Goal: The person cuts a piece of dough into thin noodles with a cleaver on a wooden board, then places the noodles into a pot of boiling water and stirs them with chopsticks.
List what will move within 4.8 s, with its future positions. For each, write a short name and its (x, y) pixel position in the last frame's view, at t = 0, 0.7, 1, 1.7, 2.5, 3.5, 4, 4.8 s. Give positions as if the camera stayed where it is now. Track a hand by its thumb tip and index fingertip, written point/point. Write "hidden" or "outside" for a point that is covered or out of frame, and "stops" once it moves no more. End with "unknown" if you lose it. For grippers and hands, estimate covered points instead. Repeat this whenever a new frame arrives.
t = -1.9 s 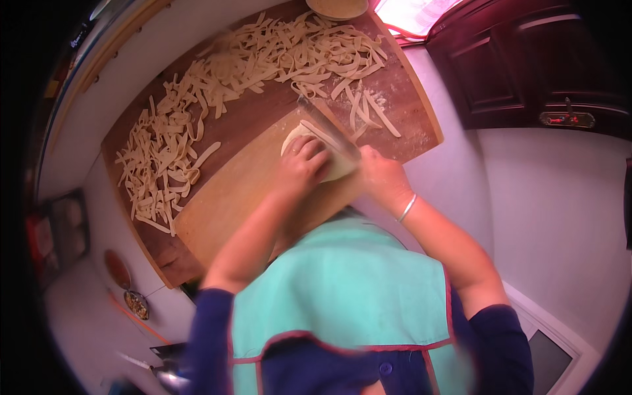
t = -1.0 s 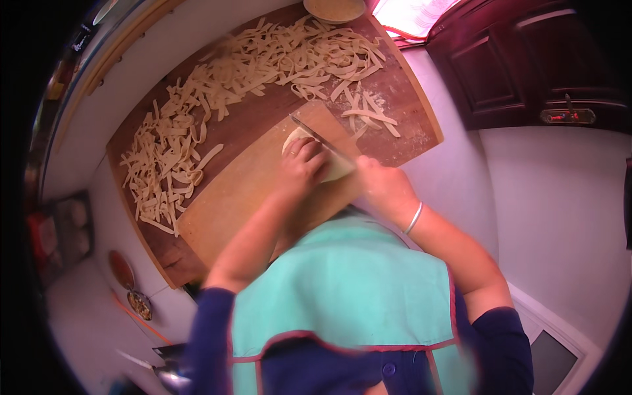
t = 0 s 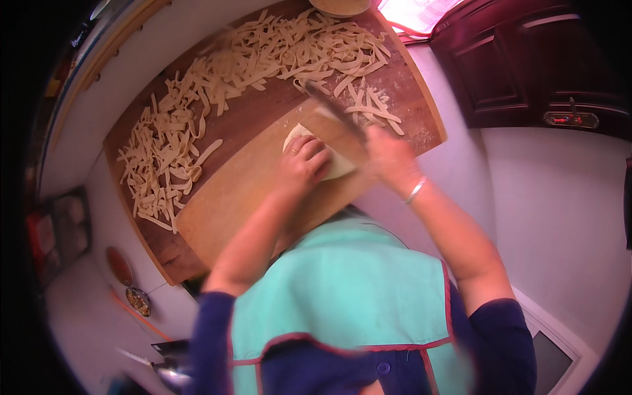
steel cleaver with wooden handle: (336, 111) (316, 133) (323, 138) (350, 116) (323, 137) (329, 124) (323, 144) (318, 123)
right hand: (376, 141)/(375, 137) (360, 166)/(361, 159) (370, 173)/(369, 165) (387, 152)/(388, 148) (366, 168)/(366, 162) (373, 162)/(371, 152) (368, 176)/(368, 170) (360, 154)/(361, 148)

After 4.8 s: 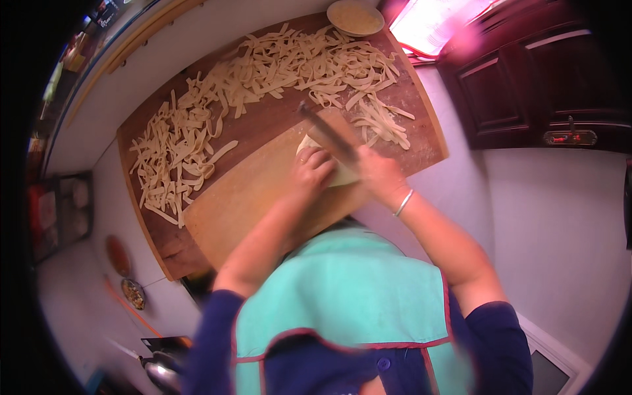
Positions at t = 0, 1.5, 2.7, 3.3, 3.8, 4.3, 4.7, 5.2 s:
steel cleaver with wooden handle: (329, 133) (371, 109) (314, 143) (332, 150) (317, 134) (314, 142) (362, 121) (298, 163)
folded piece of dough: (326, 164) (324, 166) (322, 166) (324, 164) (320, 165) (320, 166) (319, 165) (250, 203)
left hand: (333, 170)/(335, 163) (331, 169)/(332, 163) (333, 172)/(333, 165) (329, 169)/(329, 162) (330, 170)/(331, 162) (330, 171)/(331, 165) (326, 176)/(325, 167) (262, 213)/(260, 197)
right hand: (367, 164)/(367, 159) (397, 141)/(398, 140) (354, 177)/(354, 168) (372, 181)/(372, 178) (354, 167)/(355, 161) (354, 172)/(354, 168) (394, 161)/(392, 143) (341, 194)/(322, 184)

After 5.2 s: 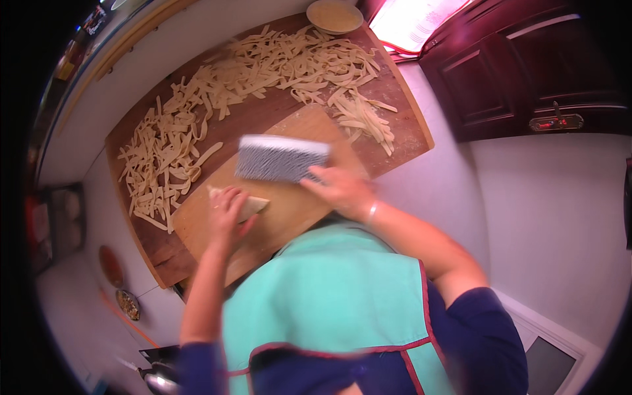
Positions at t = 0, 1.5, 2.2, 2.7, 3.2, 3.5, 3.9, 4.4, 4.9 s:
bunch of cut noodles: (362, 117) (374, 107) (387, 99) (389, 101) (389, 100) (401, 107) (408, 107) (404, 105) (404, 110)
left hand: (249, 213)/(246, 196) (359, 113)/(350, 112) (368, 116)/(360, 110) (362, 101)/(360, 100) (335, 97)/(335, 98) (360, 105)/(357, 103) (372, 109)/(369, 106) (347, 104)/(351, 104) (372, 112)/(372, 112)
right hand: (327, 189)/(307, 180) (373, 106)/(367, 95) (367, 105)/(363, 114) (373, 104)/(365, 104) (380, 107)/(376, 102) (374, 102)/(369, 102) (381, 93)/(377, 100) (392, 78)/(382, 83) (383, 104)/(376, 108)

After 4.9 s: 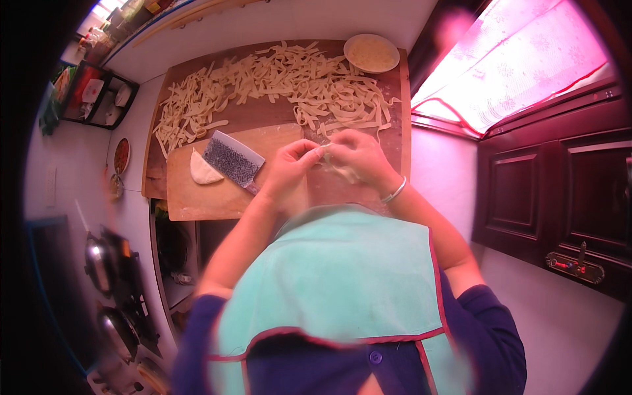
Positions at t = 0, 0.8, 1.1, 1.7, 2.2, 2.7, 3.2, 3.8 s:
bunch of cut noodles: (342, 160) (342, 158) (341, 156) (348, 159) (353, 154) (351, 157) (354, 153) (352, 158)
left hand: (319, 150)/(324, 151) (320, 147)/(322, 144) (321, 148)/(323, 144) (330, 157)/(335, 152) (330, 155)/(335, 150) (304, 155)/(307, 153) (282, 126)/(283, 125) (329, 167)/(315, 160)
right hand: (332, 147)/(331, 150) (328, 156)/(335, 148) (331, 155)/(332, 149) (349, 139)/(348, 134) (334, 168)/(340, 162) (389, 140)/(380, 139) (416, 129)/(411, 130) (389, 155)/(395, 147)

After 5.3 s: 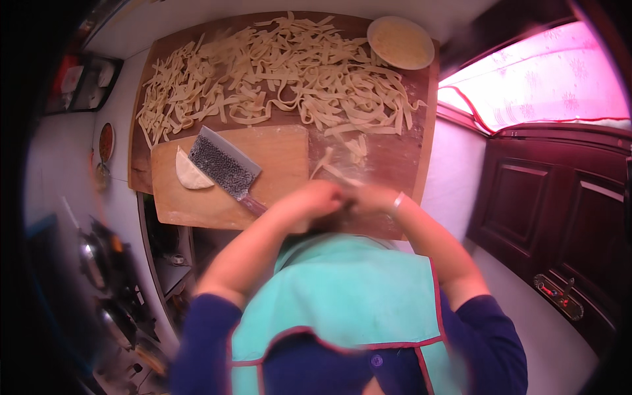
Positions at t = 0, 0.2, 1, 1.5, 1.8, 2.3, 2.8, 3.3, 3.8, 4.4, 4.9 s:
steel cleaver with wooden handle: (224, 163) (224, 163) (224, 163) (224, 163) (224, 163) (227, 162) (304, 125) (262, 158) (259, 166) (265, 164) (263, 156)
folded piece of dough: (192, 172) (192, 172) (192, 172) (192, 172) (196, 173) (203, 169) (252, 172) (267, 174) (268, 174) (268, 174) (268, 179)
left hand: (338, 200)/(340, 190) (336, 142)/(336, 124) (364, 98)/(362, 88) (254, 144)/(258, 132) (193, 173)/(193, 161) (197, 171)/(187, 151) (244, 171)/(237, 149) (269, 186)/(274, 178) stops
right hand: (351, 207)/(342, 201) (368, 135)/(364, 123) (387, 44)/(389, 40) (287, 21)/(286, 21) (253, 2)/outside (256, 203)/(250, 186) (317, 196)/(327, 179) (293, 197)/(292, 190) (291, 215)/(290, 210) (292, 209)/(295, 207) (287, 193)/(289, 188)

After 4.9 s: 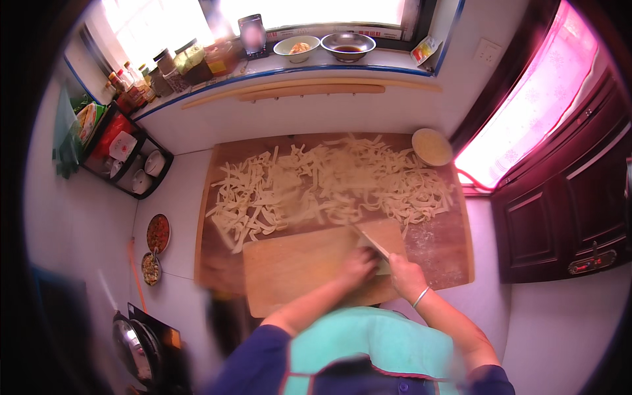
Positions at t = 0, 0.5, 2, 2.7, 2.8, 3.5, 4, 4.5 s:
steel cleaver with wooden handle: (371, 242) (396, 238) (377, 236) (378, 250) (370, 243) (365, 235) (379, 253) (374, 247)
right hand: (394, 266)/(395, 262) (416, 264)/(415, 258) (401, 261)/(401, 260) (404, 278)/(406, 277) (397, 272)/(397, 269) (392, 261)/(391, 257) (408, 282)/(408, 278) (403, 276)/(403, 273)

